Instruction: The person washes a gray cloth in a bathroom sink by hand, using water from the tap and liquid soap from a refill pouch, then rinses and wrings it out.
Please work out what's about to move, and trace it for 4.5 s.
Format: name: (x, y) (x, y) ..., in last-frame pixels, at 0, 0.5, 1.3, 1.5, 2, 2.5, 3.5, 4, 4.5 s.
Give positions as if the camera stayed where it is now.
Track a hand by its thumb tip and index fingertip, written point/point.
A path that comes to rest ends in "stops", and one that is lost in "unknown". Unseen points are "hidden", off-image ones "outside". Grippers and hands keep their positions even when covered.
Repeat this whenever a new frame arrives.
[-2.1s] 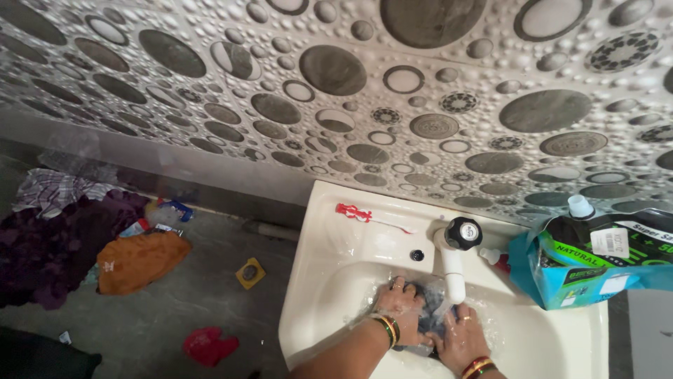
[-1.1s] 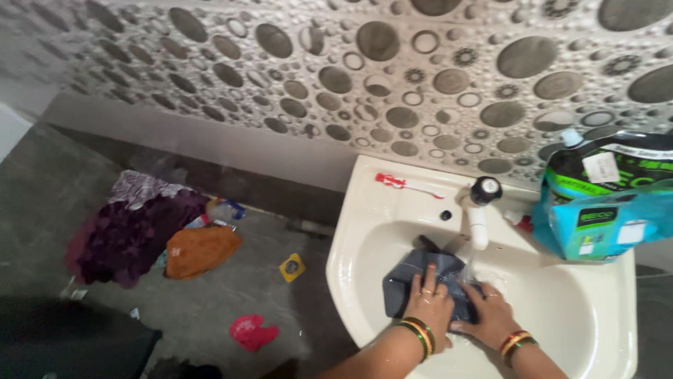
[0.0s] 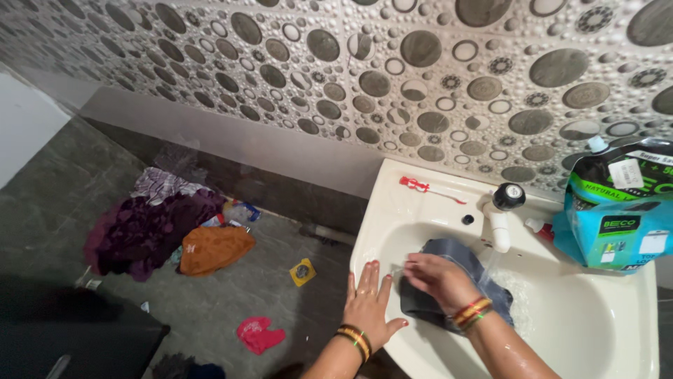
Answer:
gray cloth mat: (463, 270) (489, 282) (502, 265) (506, 249) (494, 252) (498, 265) (503, 262) (509, 308) (558, 332)
left hand: (405, 326)/(384, 276) (472, 321)/(445, 247) (475, 350)/(471, 289) (470, 359)/(472, 287) (472, 339)/(475, 293) (466, 358)/(470, 300) (489, 305)/(468, 278) (438, 248)/(430, 257) (466, 354)/(455, 292)
right hand: (423, 262)/(411, 260) (469, 324)/(510, 300) (471, 301)/(492, 287) (469, 317)/(485, 285) (480, 312)/(479, 295) (472, 328)/(478, 299) (472, 305)/(482, 282) (512, 318)/(513, 319) (502, 360)/(517, 312)

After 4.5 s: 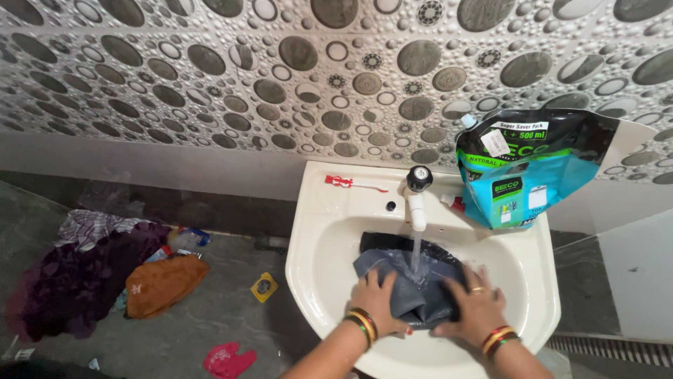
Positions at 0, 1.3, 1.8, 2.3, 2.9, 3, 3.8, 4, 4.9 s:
gray cloth mat: (414, 282) (415, 294) (417, 299) (431, 290) (414, 305) (414, 299) (412, 303) (401, 301) (419, 303)
left hand: (403, 324)/(388, 270) (397, 255)/(407, 257) (401, 279)/(396, 234) (405, 305)/(384, 253) (392, 280)/(386, 267) (392, 271)/(383, 258) (375, 272)/(369, 265) (380, 270)/(371, 264) (394, 337)/(388, 275)
right hand: (438, 321)/(445, 275) (465, 249)/(469, 235) (431, 293)/(436, 282) (442, 270)/(451, 256) (453, 274)/(463, 274) (451, 266)/(464, 264) (380, 302)/(383, 265) (405, 291)/(412, 265) (395, 315)/(391, 299)

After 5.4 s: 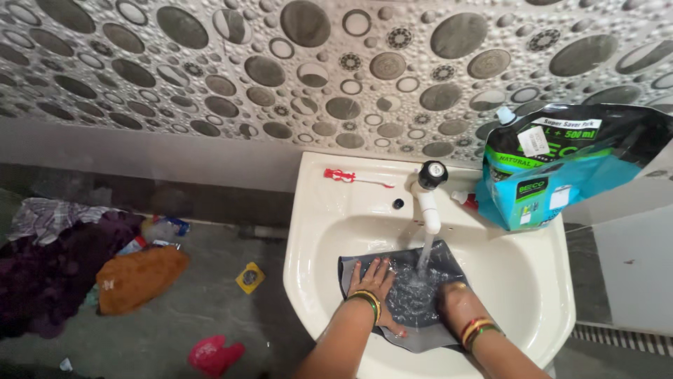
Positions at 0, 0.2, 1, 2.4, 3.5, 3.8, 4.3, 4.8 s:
left hand: (401, 339)/(390, 268) (401, 338)/(392, 267) (402, 339)/(390, 271) (395, 331)/(376, 261) (400, 338)/(377, 264) (398, 333)/(378, 265) (428, 286)/(416, 247) (404, 254)/(398, 241)
right hand: (443, 302)/(441, 299) (406, 315)/(404, 305) (404, 268)/(400, 261) (390, 290)/(386, 276) (396, 327)/(384, 299) (460, 356)/(439, 339) (435, 271)/(443, 254) (405, 249)/(410, 241)

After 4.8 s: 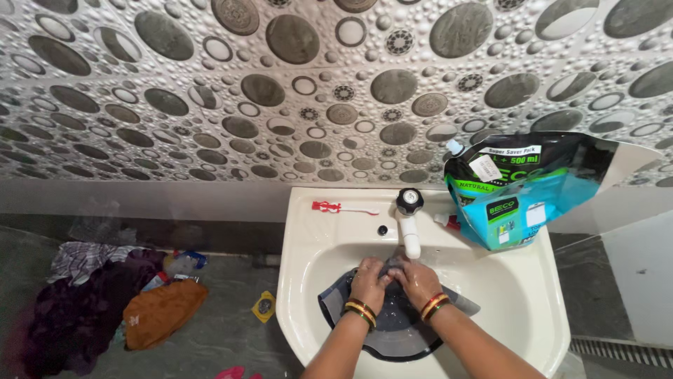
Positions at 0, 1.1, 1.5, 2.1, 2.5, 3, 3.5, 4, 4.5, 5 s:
gray cloth mat: (396, 311) (402, 331) (407, 325) (410, 322) (413, 304) (437, 279) (430, 299) (388, 298) (408, 304) (432, 288)
left hand: (391, 276)/(384, 264) (401, 267)/(397, 278) (402, 287)/(392, 283) (409, 272)/(402, 276) (416, 288)/(411, 272) (406, 294)/(396, 272) (375, 297)/(394, 288) (361, 282)/(366, 287) (394, 286)/(391, 277) (434, 285)/(432, 256)
right hand: (393, 271)/(399, 262) (410, 276)/(410, 280) (410, 287)/(415, 266) (418, 268)/(419, 272) (428, 291)/(427, 273) (465, 287)/(466, 268) (385, 351)/(390, 297) (389, 338)/(389, 290) (431, 285)/(442, 289) (431, 292)/(445, 273)

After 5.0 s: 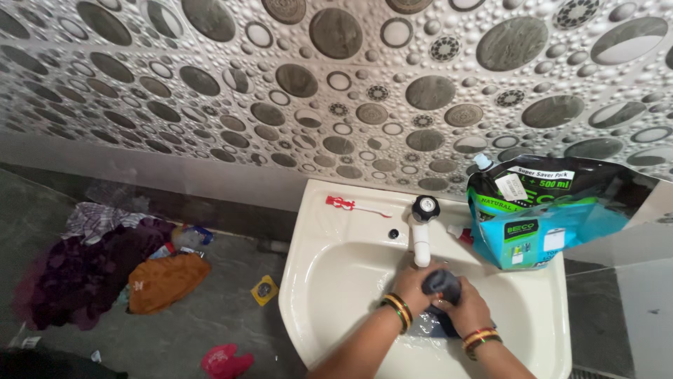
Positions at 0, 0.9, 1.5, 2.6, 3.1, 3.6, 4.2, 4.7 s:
gray cloth mat: (437, 299) (398, 301) (401, 285) (392, 300) (405, 292) (415, 295) (385, 313) (376, 298)
left hand: (441, 296)/(443, 268) (398, 284)/(388, 265) (396, 302)/(389, 266) (378, 317)/(383, 288) (412, 304)/(410, 274) (412, 303)/(423, 291) (381, 311)/(372, 287) (373, 299)/(362, 272)
right hand: (436, 303)/(453, 286) (402, 305)/(408, 279) (432, 303)/(430, 286) (423, 211)/(408, 199) (408, 200)/(434, 190) (418, 200)/(422, 196) (406, 250)/(399, 228) (465, 335)/(465, 318)

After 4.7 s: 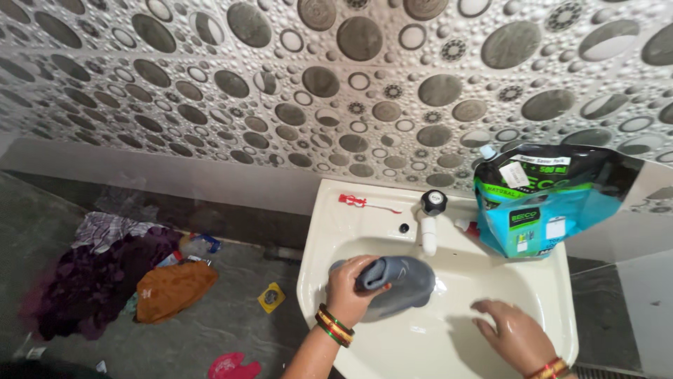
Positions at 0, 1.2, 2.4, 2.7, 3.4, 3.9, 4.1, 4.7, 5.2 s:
gray cloth mat: (394, 282) (395, 319) stops
blue and black soap refill pouch: (545, 198) (545, 198) (556, 266) (555, 276) (521, 281) (509, 290) (509, 294) (484, 306) (458, 301)
small black cap: (404, 227) (402, 232) (446, 228) (445, 233) (433, 244) (421, 259) (421, 263) (400, 300) (373, 284)
left hand: (390, 285)/(379, 259) (402, 241)/(400, 222) (437, 235)/(443, 220) (434, 237)/(442, 224) (426, 232)/(429, 224) (414, 249)/(415, 243) (413, 260)/(417, 248) (397, 289)/(399, 283) (377, 265)/(377, 265)
right hand: (477, 321)/(475, 305) (643, 220)/outside (599, 243)/(602, 235) (600, 249)/(602, 242) (565, 253)/(565, 246) (550, 254)/(553, 244) (550, 258)/(553, 247) (523, 257)/(526, 252) (511, 257)/(510, 247)

